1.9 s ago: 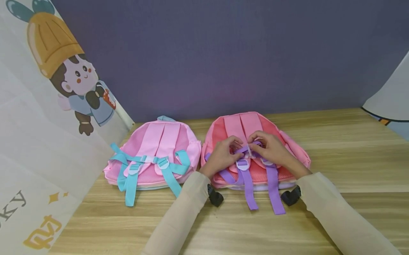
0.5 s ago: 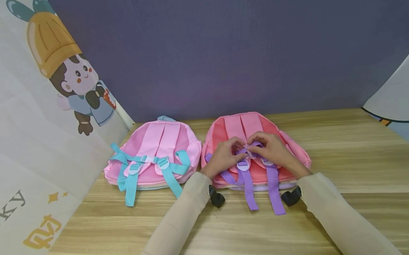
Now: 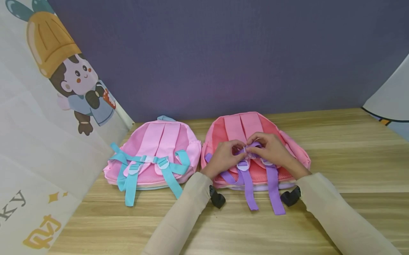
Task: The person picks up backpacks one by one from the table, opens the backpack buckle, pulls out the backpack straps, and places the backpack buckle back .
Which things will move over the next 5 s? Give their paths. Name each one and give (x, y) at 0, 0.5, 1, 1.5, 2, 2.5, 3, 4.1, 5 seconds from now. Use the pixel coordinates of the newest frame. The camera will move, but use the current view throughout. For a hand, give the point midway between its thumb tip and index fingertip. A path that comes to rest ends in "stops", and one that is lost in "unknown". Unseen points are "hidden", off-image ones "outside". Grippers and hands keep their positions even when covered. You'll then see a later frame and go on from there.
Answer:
right hand: (250, 148) (250, 148) (249, 150) (251, 149) (249, 151) (250, 150) (251, 150) (251, 148) (260, 136)

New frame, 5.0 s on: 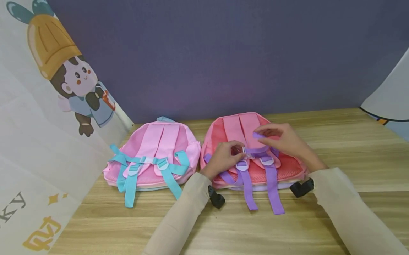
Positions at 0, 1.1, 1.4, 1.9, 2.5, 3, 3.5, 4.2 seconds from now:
right hand: (259, 136) (284, 132) (288, 132) (294, 141) (290, 134) (267, 139) (252, 150) (248, 152)

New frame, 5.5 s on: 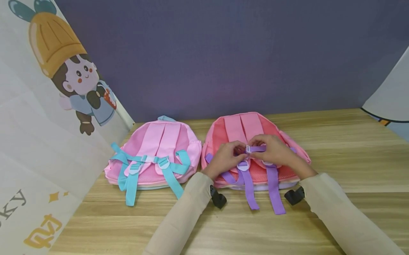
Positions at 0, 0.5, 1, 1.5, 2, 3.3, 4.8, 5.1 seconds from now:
right hand: (252, 152) (252, 152) (255, 151) (256, 151) (258, 151) (263, 151) (268, 150) (269, 150)

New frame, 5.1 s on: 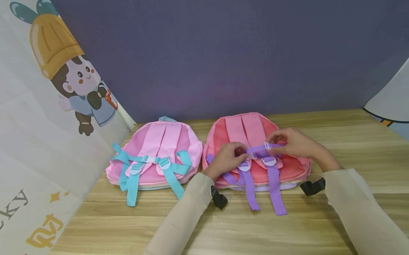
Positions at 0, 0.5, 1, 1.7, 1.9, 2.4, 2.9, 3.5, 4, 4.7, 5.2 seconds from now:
right hand: (270, 150) (273, 148) (277, 147) (281, 147) (282, 146) (287, 145) (291, 144) (294, 146) stops

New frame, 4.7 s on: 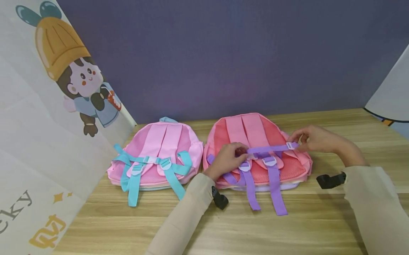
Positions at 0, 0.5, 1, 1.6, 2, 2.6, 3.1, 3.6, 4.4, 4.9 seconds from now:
left hand: (252, 153) (251, 153) (246, 148) (225, 142) (208, 139) (181, 145) (145, 151) (120, 154) (124, 159) (124, 160)
right hand: (295, 148) (294, 148) (293, 143) (275, 134) (253, 137) (224, 148) (198, 165) (188, 169) (189, 173) (190, 173)

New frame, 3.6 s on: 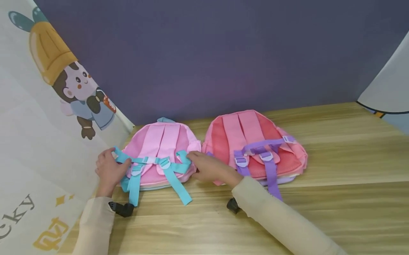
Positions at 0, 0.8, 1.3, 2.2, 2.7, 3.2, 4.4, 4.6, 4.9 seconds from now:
pink backpack with teal straps: (157, 155) (159, 156) (159, 155) (155, 156) (154, 156) (153, 156) (169, 156) stops
left hand: (121, 155) (125, 160) (125, 160) (124, 160) (124, 162) (123, 162) (139, 160) (139, 161) (135, 158)
right hand: (190, 165) (191, 169) (191, 168) (190, 168) (188, 168) (188, 168) (209, 170) (206, 173) (201, 171)

